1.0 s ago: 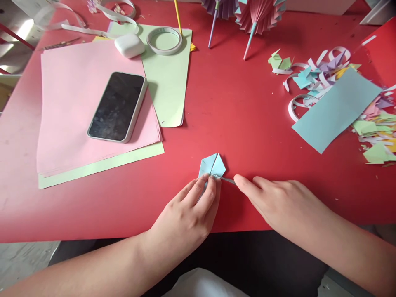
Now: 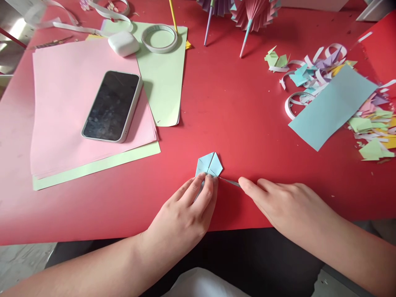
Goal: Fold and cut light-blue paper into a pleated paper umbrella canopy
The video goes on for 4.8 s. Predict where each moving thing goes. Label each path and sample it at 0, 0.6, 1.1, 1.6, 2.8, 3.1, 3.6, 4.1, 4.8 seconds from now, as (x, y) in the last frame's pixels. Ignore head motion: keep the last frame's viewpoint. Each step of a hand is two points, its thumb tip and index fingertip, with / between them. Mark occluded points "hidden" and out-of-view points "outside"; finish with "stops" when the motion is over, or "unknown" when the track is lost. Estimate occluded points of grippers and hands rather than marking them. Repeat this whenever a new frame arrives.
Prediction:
right hand: (272, 196)/(244, 180) (276, 199)/(248, 185) (262, 194)/(244, 183) (256, 190)/(238, 180) (266, 193)/(237, 178) (270, 194)/(241, 180) (275, 197)/(245, 182) (266, 194)/(249, 184) (262, 196)/(251, 185)

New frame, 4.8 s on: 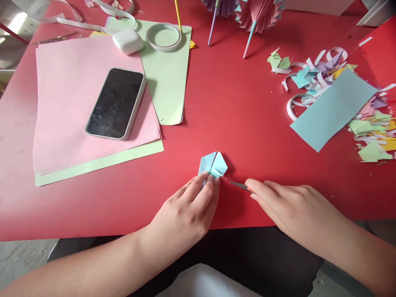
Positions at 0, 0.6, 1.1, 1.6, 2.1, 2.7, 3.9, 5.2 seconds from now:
orange utility knife: (247, 188) (238, 182) (235, 182) (236, 182) (241, 184) (252, 187) (258, 173) (237, 184)
right hand: (264, 196)/(253, 185) (252, 188)/(242, 179) (266, 194)/(239, 180) (269, 196)/(241, 181) (276, 199)/(247, 183) (266, 195)/(254, 184) (265, 185)/(260, 173) (257, 190)/(239, 178)

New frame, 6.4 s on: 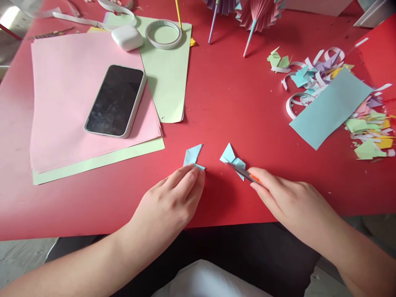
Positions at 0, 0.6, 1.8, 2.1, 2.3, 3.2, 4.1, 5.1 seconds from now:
folded light-blue paper: (192, 158) (195, 155) (197, 155) (202, 163) (200, 164) (236, 231) (211, 203) (214, 175)
orange utility knife: (249, 175) (286, 149) (256, 186) (266, 185) (257, 181) (276, 176) (255, 177) (236, 167)
small light-blue paper offcut with a flap: (239, 167) (272, 128) (270, 132) stops
small kite-shaped light-blue paper offcut: (228, 153) (245, 110) stops
left hand: (191, 188)/(204, 174) (189, 186)/(203, 172) (180, 180)/(194, 172) (186, 185)/(200, 178) (183, 186)/(201, 180) (221, 247)/(235, 245) (213, 200)/(210, 191) (216, 205)/(226, 190)
right hand: (256, 187)/(251, 179) (293, 133)/(271, 135) (262, 192)/(271, 201) (265, 191)/(276, 199) (261, 189)/(276, 199) (272, 174)/(270, 182) (225, 191)/(238, 174) (222, 173)/(226, 166)

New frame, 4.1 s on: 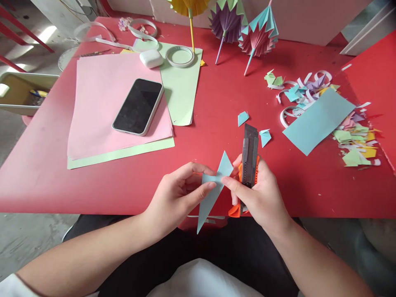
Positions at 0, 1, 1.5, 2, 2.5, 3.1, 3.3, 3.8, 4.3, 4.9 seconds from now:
folded light-blue paper: (212, 188) (216, 170) (217, 167) (219, 168) (220, 169) (220, 170) (219, 170) (218, 171) (208, 181) (210, 165)
orange utility knife: (248, 169) (234, 164) (255, 164) (237, 178) (235, 179) (236, 180) (236, 179) (235, 178) (275, 163) (263, 165)
left hand: (214, 185)/(212, 180) (216, 197)/(225, 183) (220, 210)/(223, 183) (225, 241)/(222, 184) (225, 242)/(221, 183) (225, 232)/(220, 185) (224, 224)/(217, 185) (221, 216)/(217, 186) (195, 175)/(206, 169) (204, 185)/(206, 169)
right hand: (224, 179)/(235, 168) (222, 169)/(226, 163) (246, 163)/(247, 169) (246, 187)/(239, 173) (248, 187)/(236, 176) (245, 188)/(242, 181) (244, 188)/(243, 184) (242, 186)/(240, 181) (271, 168)/(270, 159) (259, 172)/(258, 165)

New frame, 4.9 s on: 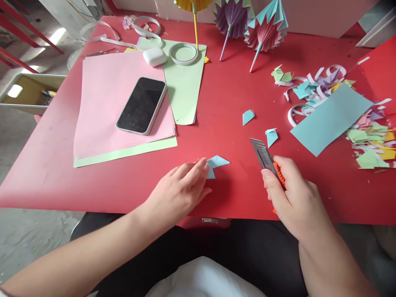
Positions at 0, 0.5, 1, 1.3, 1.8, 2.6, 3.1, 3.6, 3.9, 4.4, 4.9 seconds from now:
orange utility knife: (269, 166) (228, 172) (226, 172) (227, 173) (227, 172) (225, 171) (226, 170) (226, 171) (226, 172) (228, 173) (234, 177)
left hand: (207, 186)/(209, 169) (220, 203)/(212, 176) (223, 202)/(214, 173) (224, 205)/(213, 175) (226, 209)/(213, 171) (212, 187)/(211, 172) (206, 180)/(214, 174) stops
right hand: (265, 173)/(263, 166) (234, 180)/(232, 171) (235, 181)/(231, 172) (235, 181)/(231, 173) (238, 181)/(231, 173) (238, 180)/(234, 175) (236, 178)/(236, 175) (237, 181)/(237, 181) (238, 181)/(238, 181) (242, 184)/(241, 184) (247, 187)/(246, 187)

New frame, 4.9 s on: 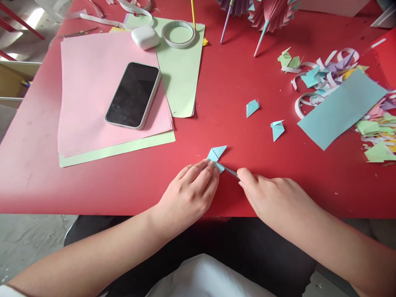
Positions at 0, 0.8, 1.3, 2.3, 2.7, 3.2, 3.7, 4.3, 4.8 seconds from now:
orange utility knife: (237, 174) (237, 172) (230, 170) (229, 169) (229, 169) (228, 169) (231, 170) (235, 174) (244, 164)
right hand: (251, 184)/(250, 184) (247, 182)/(246, 179) (242, 179)/(241, 178) (244, 178)/(243, 180) (243, 178)/(243, 179) (254, 180)/(242, 180) (260, 185)/(247, 184) (267, 189)/(250, 185) (249, 175)/(251, 177)

